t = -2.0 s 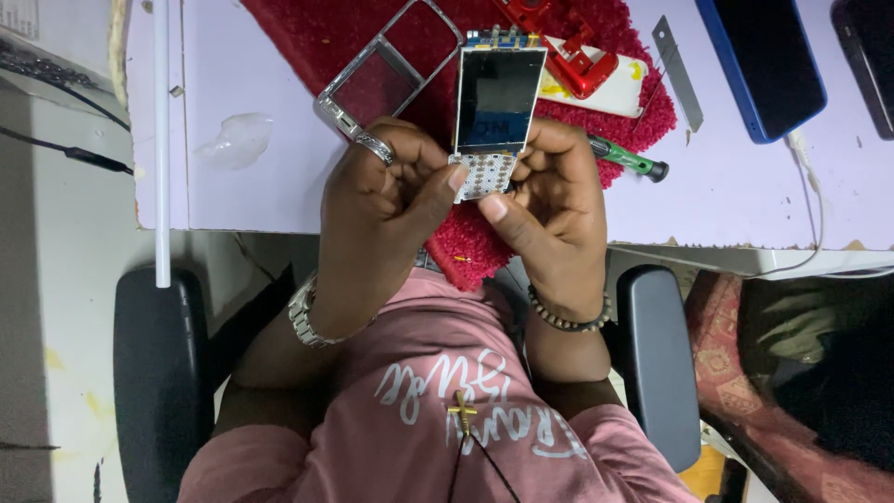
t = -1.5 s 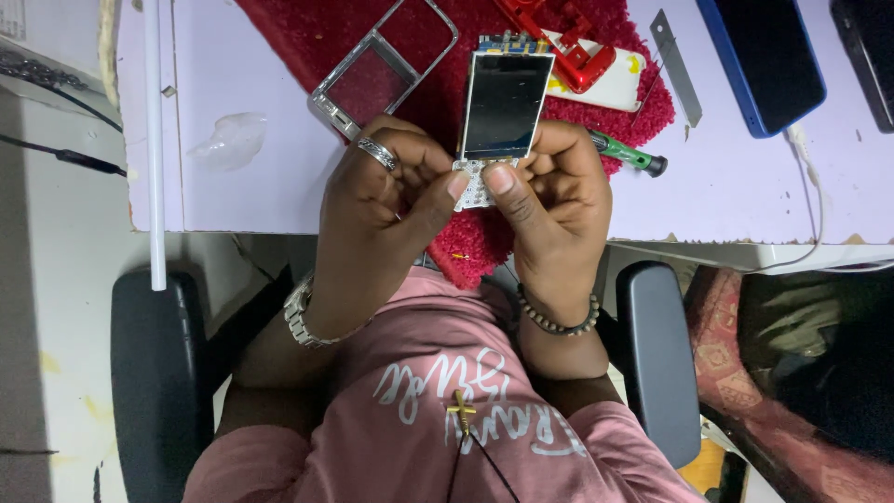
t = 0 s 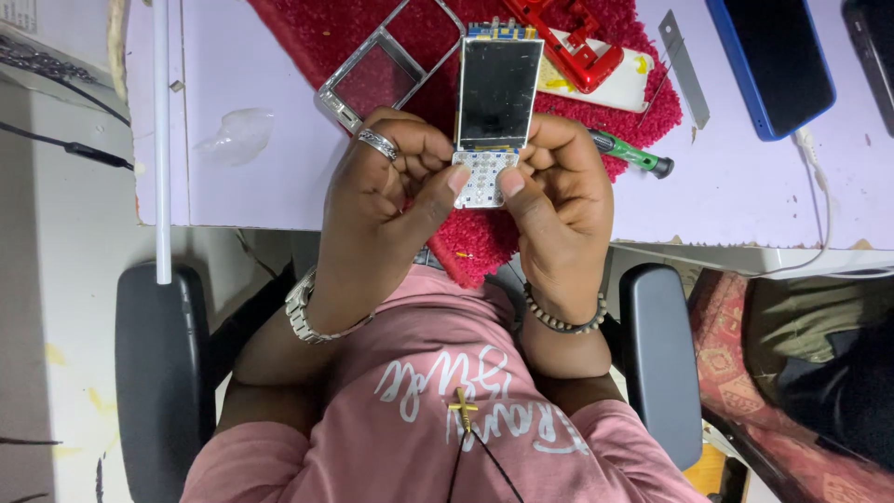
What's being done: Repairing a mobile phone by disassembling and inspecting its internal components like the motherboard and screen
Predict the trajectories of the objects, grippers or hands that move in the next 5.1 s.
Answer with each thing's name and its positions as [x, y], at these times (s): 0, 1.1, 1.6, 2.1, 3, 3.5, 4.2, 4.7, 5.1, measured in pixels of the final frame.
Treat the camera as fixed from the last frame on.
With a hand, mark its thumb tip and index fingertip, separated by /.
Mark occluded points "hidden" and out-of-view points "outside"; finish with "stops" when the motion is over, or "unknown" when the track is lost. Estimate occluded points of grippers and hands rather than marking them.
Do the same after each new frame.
phone circuit board with screen and keypad: [496, 117] [496, 119] [499, 116] [498, 117] [502, 137] [505, 135] [500, 145] [500, 142] [516, 127]
left hand: [462, 172]/[448, 158] [464, 172]/[450, 161] [464, 169]/[451, 159] [465, 171]/[448, 159] [469, 180]/[449, 172] [475, 182]/[454, 169] [484, 177]/[446, 179] [482, 176]/[446, 173] [459, 203]/[457, 181]
right hand: [510, 175]/[514, 138] [513, 175]/[516, 138] [516, 173]/[517, 136] [519, 171]/[517, 136] [516, 170]/[523, 159] [516, 167]/[524, 155] [513, 180]/[523, 167] [510, 178]/[521, 161] [526, 164]/[536, 151]

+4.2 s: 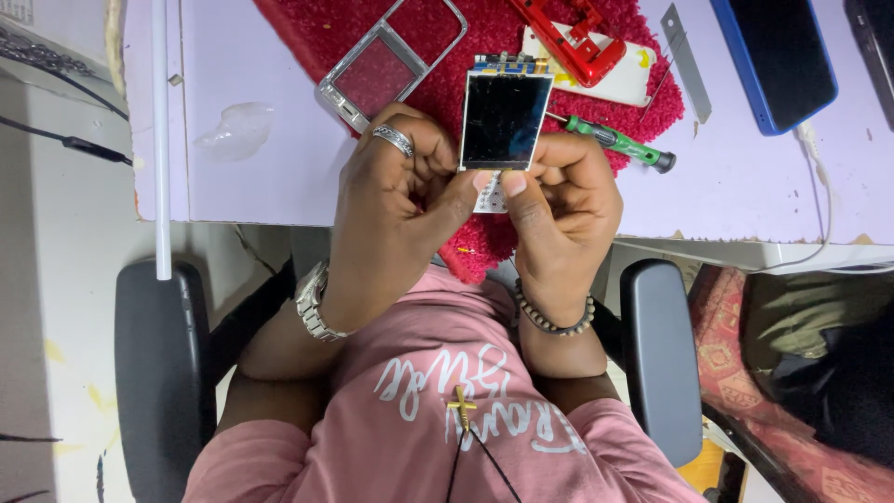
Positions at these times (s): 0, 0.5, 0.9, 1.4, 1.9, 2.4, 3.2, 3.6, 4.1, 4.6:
phone circuit board with screen and keypad: [500, 138] [500, 136] [516, 120] [496, 135] [483, 145] [488, 149] [483, 144] [490, 147] stops
left hand: [484, 171]/[445, 173] [482, 170]/[446, 167] [459, 197]/[457, 175] [514, 206]/[520, 216] [505, 212]/[506, 216] [472, 215]/[474, 242] [518, 226]/[523, 227] [494, 219]/[494, 232] [486, 225]/[492, 234] [468, 209]/[477, 245]
right hand: [513, 174]/[523, 161] [510, 171]/[521, 155] [527, 158]/[537, 144] [517, 159]/[537, 102] [509, 162]/[526, 101] [509, 163]/[525, 106] [509, 168]/[519, 111] [509, 169]/[524, 109] [511, 168]/[527, 109] [515, 169]/[535, 115]

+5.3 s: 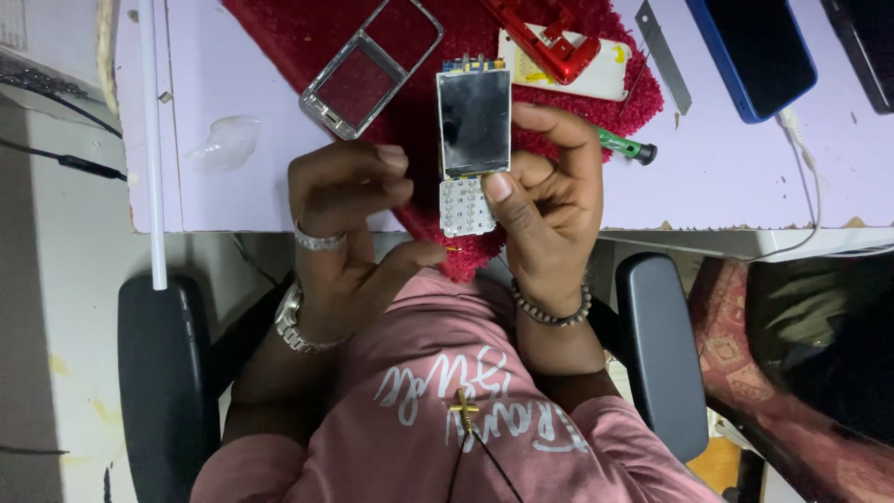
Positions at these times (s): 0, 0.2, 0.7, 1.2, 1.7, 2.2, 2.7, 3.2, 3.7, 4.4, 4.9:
phone circuit board with screen and keypad: [472, 147] [475, 145] [469, 140] [463, 142] [475, 121] [477, 123] [490, 122] [434, 183] [322, 257] [275, 237] [299, 175]
silver phone front frame: [373, 66] [373, 66] [373, 66] [373, 66] [373, 66] [373, 66] [373, 66] [373, 66] [373, 66] [371, 69] [375, 5]
left hand: [443, 245]/[404, 193] [451, 203]/[411, 133] [454, 181]/[410, 101] [452, 186]/[400, 116] [470, 197]/[423, 103] [519, 185]/[450, 95] [478, 165]/[431, 89] [309, 153]/[398, 64] [211, 223]/[289, 131] [163, 191]/[243, 119] [197, 180]/[211, 89]
right hand: [494, 175]/[520, 121] [495, 174]/[524, 117] [522, 178]/[516, 110] [492, 168]/[500, 114] [492, 173]/[524, 103] [484, 178]/[532, 103] [494, 176]/[540, 101] [479, 216]/[490, 135] [379, 285]/[382, 205] [412, 112]/[339, 39] [375, 53]/[378, 59]

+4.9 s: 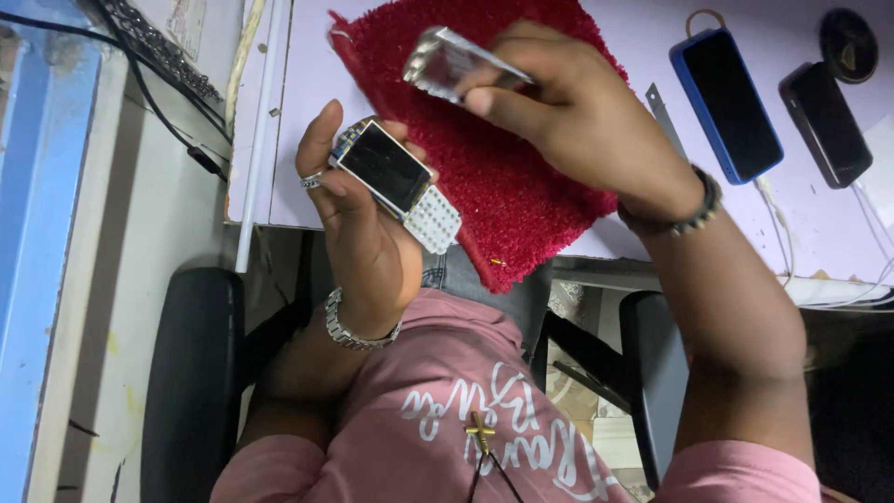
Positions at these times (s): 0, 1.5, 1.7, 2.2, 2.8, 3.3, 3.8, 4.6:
phone circuit board with screen and keypad: [395, 184] [492, 185] [489, 192] [482, 180] [493, 184] [512, 172] [516, 167] [514, 176]
silver phone front frame: [472, 68] [499, 185] [500, 193] [526, 160] [554, 164] [570, 156] [536, 157] [532, 166]
left hand: [329, 177]/[337, 114] [477, 227]/[466, 151] [491, 229]/[476, 161] [493, 214]/[468, 142] [530, 219]/[483, 142] [558, 205]/[519, 124] [553, 198]/[523, 122] [560, 188]/[530, 126]
right hand: [470, 101]/[468, 106] [496, 235]/[536, 133] [494, 241]/[538, 128] [510, 221]/[553, 102] [523, 218]/[544, 140] [522, 214]/[547, 131] [497, 229]/[527, 210] [515, 232]/[522, 223]

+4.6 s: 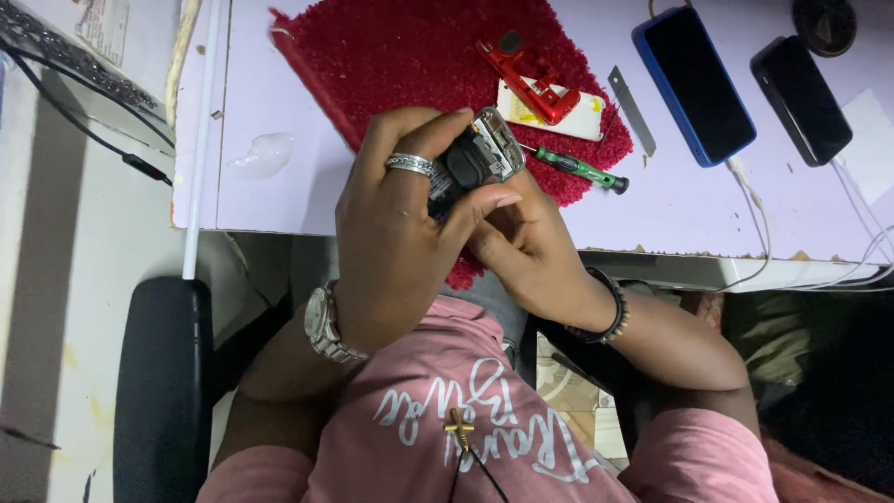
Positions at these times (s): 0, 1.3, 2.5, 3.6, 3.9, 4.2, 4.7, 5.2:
phone circuit board with screen and keypad: [461, 168] [462, 191] [442, 191] [415, 214] [419, 198] [422, 180] [424, 168] [457, 189]
silver phone front frame: [482, 156] [461, 189] [435, 196] [411, 215] [412, 200] [413, 186] [411, 171] hidden
left hand: [506, 178]/[468, 114] [410, 161]/[408, 93] [348, 151]/[419, 89] [287, 205]/[361, 98] [318, 172]/[394, 90] [328, 149]/[407, 78] [348, 127]/[351, 66] [426, 124]/[403, 49]
right hand: [470, 225]/[477, 216] [493, 215]/[463, 160] [461, 254]/[458, 183] [445, 272]/[439, 206] [450, 243]/[452, 183] [458, 229]/[471, 162] [437, 212]/[454, 160] [441, 201]/[457, 149]

